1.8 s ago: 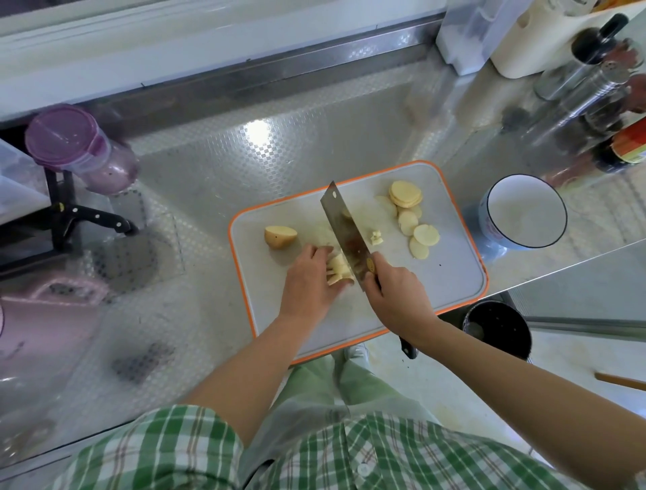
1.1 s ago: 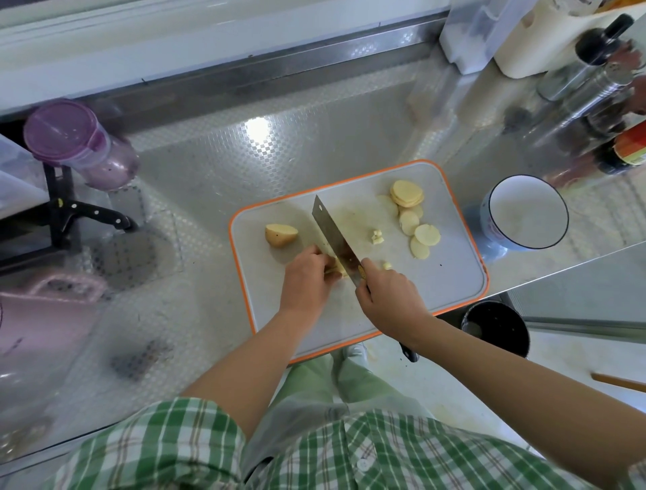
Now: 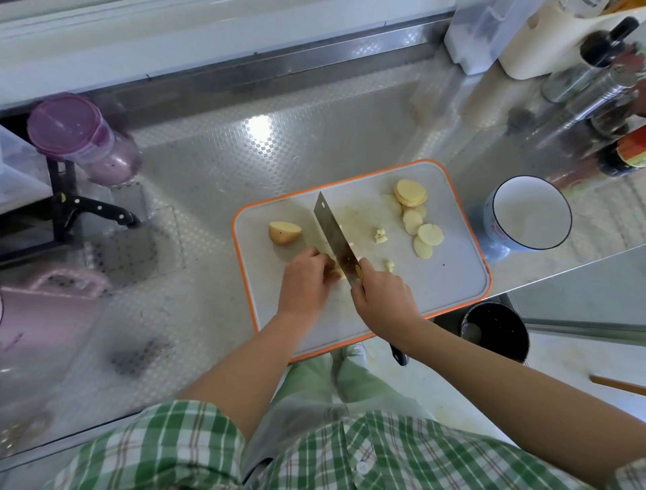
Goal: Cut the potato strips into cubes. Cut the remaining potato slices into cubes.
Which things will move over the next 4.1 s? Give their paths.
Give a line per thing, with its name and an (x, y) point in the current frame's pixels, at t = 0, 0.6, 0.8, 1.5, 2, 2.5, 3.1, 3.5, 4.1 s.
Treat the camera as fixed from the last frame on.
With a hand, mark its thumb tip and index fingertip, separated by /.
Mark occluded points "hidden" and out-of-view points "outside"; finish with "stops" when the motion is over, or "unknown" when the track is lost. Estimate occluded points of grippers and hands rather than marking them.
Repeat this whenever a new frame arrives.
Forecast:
cleaver with black handle: (341, 248) (345, 242) (340, 251) (335, 249) (341, 246) (333, 263) (374, 239) (398, 221) (467, 166)
bunch of potato strips and cubes: (336, 268) (338, 267) (334, 269) (349, 251) (335, 269) (353, 255) (394, 234) (393, 257) (393, 257)
left hand: (336, 273)/(331, 271) (338, 277)/(328, 265) (334, 276)/(328, 268) (330, 274)/(327, 272) (331, 278)/(325, 268) (306, 266)/(306, 264) (331, 262)/(333, 257) (338, 235)/(342, 231) (408, 200)/(420, 175)
right hand: (357, 279)/(364, 279) (362, 273)/(371, 279) (359, 279)/(365, 282) (354, 277)/(358, 274) (358, 278)/(360, 275) (350, 287)/(351, 289) (391, 267)/(396, 273) (411, 247)/(412, 256) (475, 193)/(473, 204)

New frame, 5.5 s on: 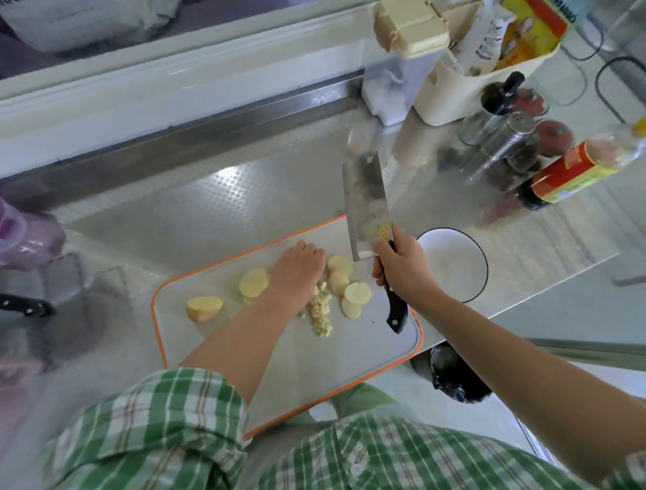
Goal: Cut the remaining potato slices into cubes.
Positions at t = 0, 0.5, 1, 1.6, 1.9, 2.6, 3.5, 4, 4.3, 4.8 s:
cleaver with black handle: (369, 221) (372, 208) (379, 208) (387, 205) (392, 208) (402, 215) (306, 308) (357, 284) (319, 298) (316, 286)
bunch of potato strips and cubes: (320, 310) (320, 310) (320, 310) (320, 310) (320, 310) (320, 310) (326, 294) (343, 277) (353, 268) (353, 268)
bunch of small potato slices: (352, 294) (352, 294) (352, 294) (362, 303) (359, 304) (358, 307) (244, 287) (266, 304) (252, 338) (221, 361)
left hand: (314, 266)/(320, 255) (335, 262)/(336, 260) (339, 277)/(341, 254) (355, 306)/(359, 291) (352, 307)/(356, 281) (348, 312)/(352, 285) (262, 284)/(241, 272) (283, 303)/(264, 288) (266, 333)/(251, 309) (232, 351)/(212, 327)
right hand: (379, 245)/(378, 251) (383, 235)/(383, 242) (389, 234)/(389, 239) (396, 234)/(394, 239) (401, 237)/(400, 242) (411, 240)/(407, 247) (321, 333)/(324, 341) (367, 307)/(373, 315) (337, 314)/(342, 320) (334, 301)/(339, 307)

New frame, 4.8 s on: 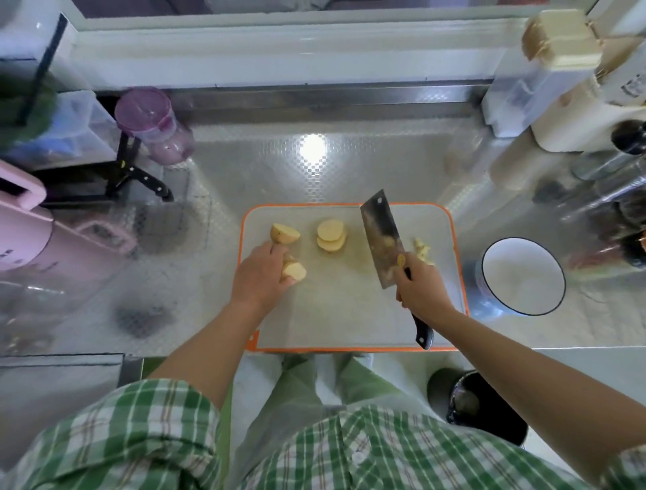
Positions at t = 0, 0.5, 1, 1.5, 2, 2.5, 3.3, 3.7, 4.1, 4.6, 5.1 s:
cleaver with black handle: (386, 250) (392, 248) (397, 246) (393, 240) (399, 239) (397, 237) (401, 238) (390, 252) (405, 236) (379, 242) (381, 247)
stack of large potato slices: (331, 237) (331, 237) (337, 238) (336, 239) (355, 257) (354, 257) (368, 277) (368, 277) (374, 277) stops
single round potato slice: (330, 229) (330, 229) (339, 233) (339, 235) (354, 252) (346, 239) (311, 227) stops
left hand: (294, 277)/(285, 252) (327, 261)/(327, 233) (336, 252)/(340, 226) (340, 247)/(341, 223) (343, 265)/(364, 249) (346, 253)/(355, 228) (347, 273)/(375, 266) (358, 287)/(360, 262) (393, 237)/(380, 245) (374, 234)/(376, 246) (372, 242)/(375, 253)
right hand: (397, 268)/(399, 275) (405, 267)/(405, 275) (408, 267)/(411, 275) (406, 260)/(407, 268) (411, 260)/(414, 270) (409, 259)/(412, 268) (415, 261)/(418, 271) (404, 276)/(414, 285) (413, 263)/(416, 245) (409, 268)/(395, 244) (402, 262)/(393, 242)

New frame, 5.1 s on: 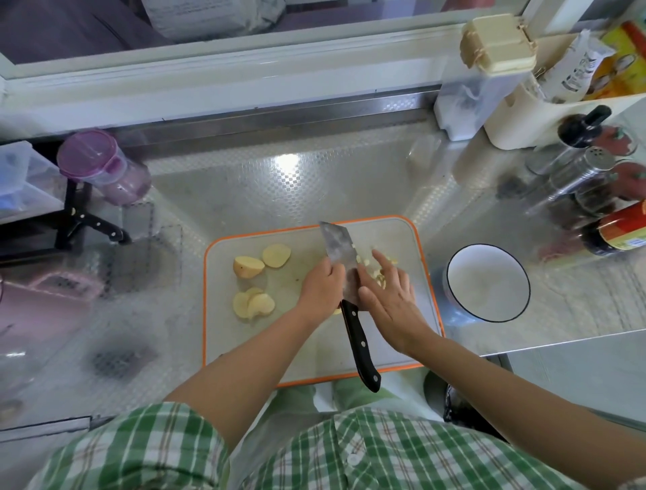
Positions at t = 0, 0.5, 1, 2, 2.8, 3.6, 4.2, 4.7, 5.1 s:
cleaver with black handle: (345, 271) (346, 276) (350, 277) (374, 266) (365, 265) (340, 277) (335, 274) (387, 267) (401, 258)
stack of large potato slices: (337, 310) hidden hidden (332, 301) (326, 291) (324, 290) (323, 289) (316, 279) (320, 284)
left hand: (336, 266)/(339, 278) (335, 268)/(337, 283) (336, 264)/(335, 280) (332, 309)/(329, 282) (331, 308)/(321, 265) (319, 287)/(312, 287) (319, 288)/(310, 287) (353, 283)/(377, 256) (366, 267)/(366, 267)
right hand: (365, 286)/(357, 262) (364, 279)/(359, 260) (368, 262)/(367, 265) (383, 294)/(388, 303) (378, 296)/(387, 308) (356, 306)/(363, 313) (357, 302)/(362, 312) (390, 290)/(386, 295) (406, 284)/(402, 289)

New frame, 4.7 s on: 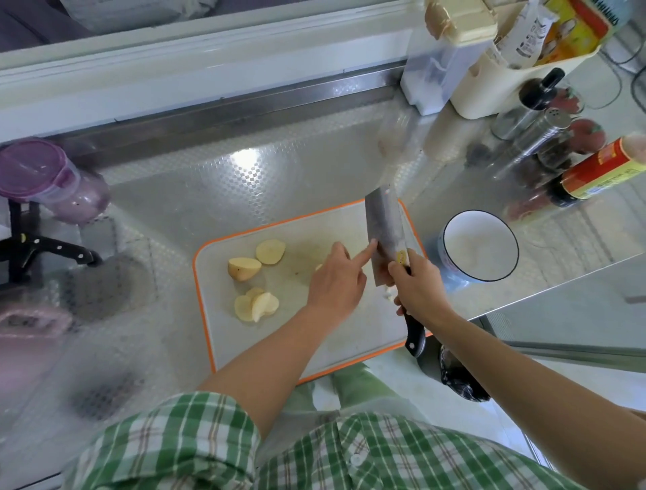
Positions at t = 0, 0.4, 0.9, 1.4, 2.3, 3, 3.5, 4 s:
cleaver with black handle: (389, 245) (401, 235) (341, 256) (336, 260) (332, 261) stops
stack of large potato slices: (319, 269) (323, 273) (327, 278) stops
left hand: (357, 267)/(376, 236) (366, 249)/(366, 249) (319, 275)/(306, 272) (325, 278)/(316, 275) (325, 282)/(316, 277) (321, 282)/(315, 277) (326, 284)/(317, 279) (315, 278)/(315, 277)
right hand: (395, 267)/(392, 273) (409, 259)/(406, 265) (363, 281)/(373, 289) (361, 283)/(368, 291) (355, 288)/(362, 295) stops

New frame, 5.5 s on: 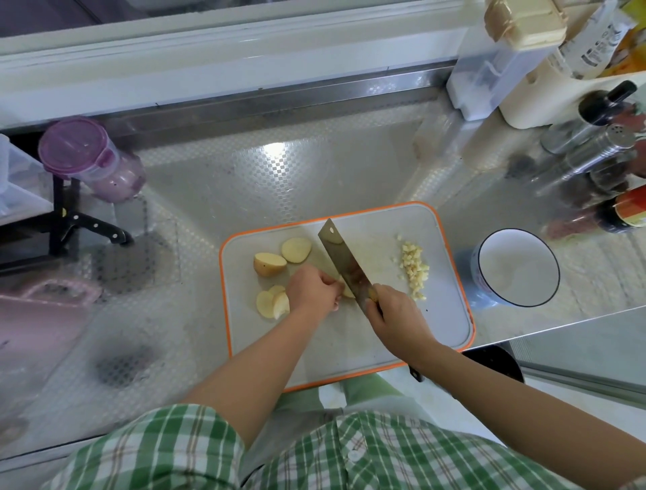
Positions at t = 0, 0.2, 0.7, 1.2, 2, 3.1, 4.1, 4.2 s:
cleaver with black handle: (350, 270) (352, 267) (345, 274) (359, 258) (384, 257) (410, 260) (359, 264) (367, 262)
left hand: (340, 282)/(340, 293) (337, 287)/(335, 294) (337, 285)/(340, 296) (338, 281)/(335, 290) (348, 299)/(338, 266) (331, 279)/(330, 272) (341, 290)/(334, 265) (337, 291)/(332, 266)
right hand: (372, 299)/(380, 310) (374, 296)/(382, 310) (368, 303)/(374, 313) (379, 287)/(391, 301) (403, 287)/(413, 298) (414, 286)/(414, 294) (380, 295)/(386, 305) (386, 293)/(390, 303)

